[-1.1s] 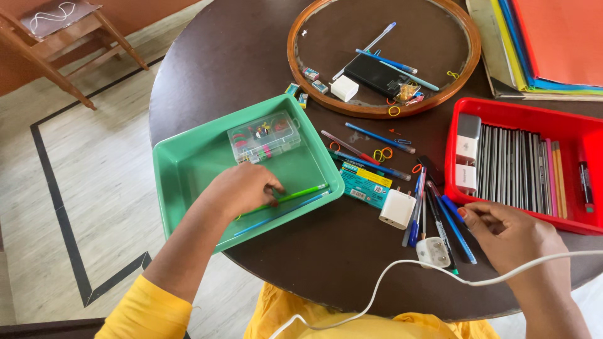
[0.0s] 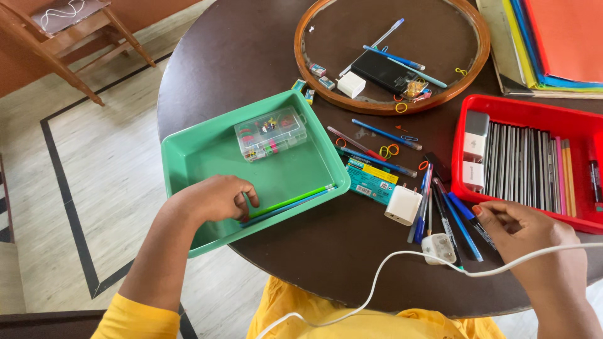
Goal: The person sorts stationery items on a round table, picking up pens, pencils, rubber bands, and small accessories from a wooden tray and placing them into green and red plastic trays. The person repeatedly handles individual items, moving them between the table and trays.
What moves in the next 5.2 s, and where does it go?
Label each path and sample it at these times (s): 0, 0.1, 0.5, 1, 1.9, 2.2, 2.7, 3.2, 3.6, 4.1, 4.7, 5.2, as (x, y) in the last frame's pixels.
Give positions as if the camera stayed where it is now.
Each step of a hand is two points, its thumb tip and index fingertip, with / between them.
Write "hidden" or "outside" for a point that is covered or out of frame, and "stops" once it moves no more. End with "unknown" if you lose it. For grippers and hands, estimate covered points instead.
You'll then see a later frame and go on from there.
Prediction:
green pencil: (287, 202) (287, 202) (283, 199) (314, 171) (377, 195) (435, 169) (548, 157) (449, 177) (348, 203) (286, 174) (281, 204) (281, 204)
left hand: (243, 220)/(255, 207) (242, 220)/(254, 205) (256, 206)/(261, 192) (317, 165)/(325, 153) (366, 187)/(370, 181) (375, 193)/(368, 181) (397, 142)/(402, 134) (405, 139)/(404, 144) (366, 184)/(378, 177) (282, 183)/(293, 167) (283, 171)/(289, 152) (246, 152)/(249, 113)
right hand: (480, 213)/(489, 205) (480, 213)/(490, 205) (477, 214)/(486, 206) (471, 216)/(478, 212) (363, 199)/(357, 184) (451, 174)/(456, 167) (530, 180)/(542, 180) (450, 184)/(459, 174) (357, 222)/(351, 200) (401, 152)/(394, 142) (390, 157)/(383, 152) (395, 138)/(390, 134)

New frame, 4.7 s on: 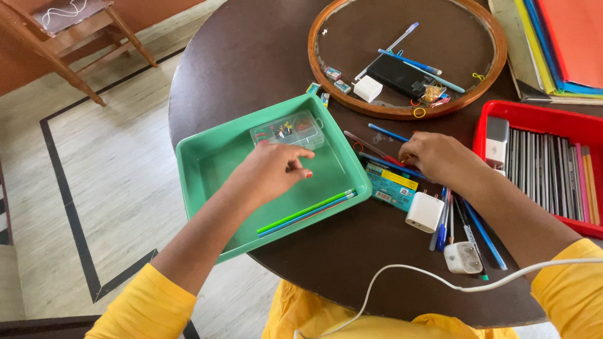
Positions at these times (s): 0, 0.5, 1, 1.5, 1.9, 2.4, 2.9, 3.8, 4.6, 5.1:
yellow and orange rubber bands: (413, 152) (410, 148) (310, 121) (301, 124) hidden hidden hidden hidden hidden hidden
black marker with blue cap: (572, 246) (572, 246) (572, 246) (572, 246) (572, 246) (572, 246) (548, 235) (506, 217) (423, 245) (426, 236)
left hand: (304, 176)/(309, 157) (265, 156)/(267, 116) (254, 111)/(251, 106) (254, 117)/(254, 109) (269, 170)/(267, 147) (277, 163)/(273, 139) (441, 208)/(440, 182) (453, 226)/(453, 207) (389, 241)/(404, 230) (385, 244)/(408, 232)
right hand: (410, 162)/(402, 158) (416, 143)/(410, 139) (311, 115)/(308, 112) (325, 117)/(303, 112) (399, 141)/(389, 127) (527, 193)/(521, 180) (507, 250)/(508, 232) (438, 238)/(441, 224) (465, 221)/(471, 212) (395, 165)/(393, 154)

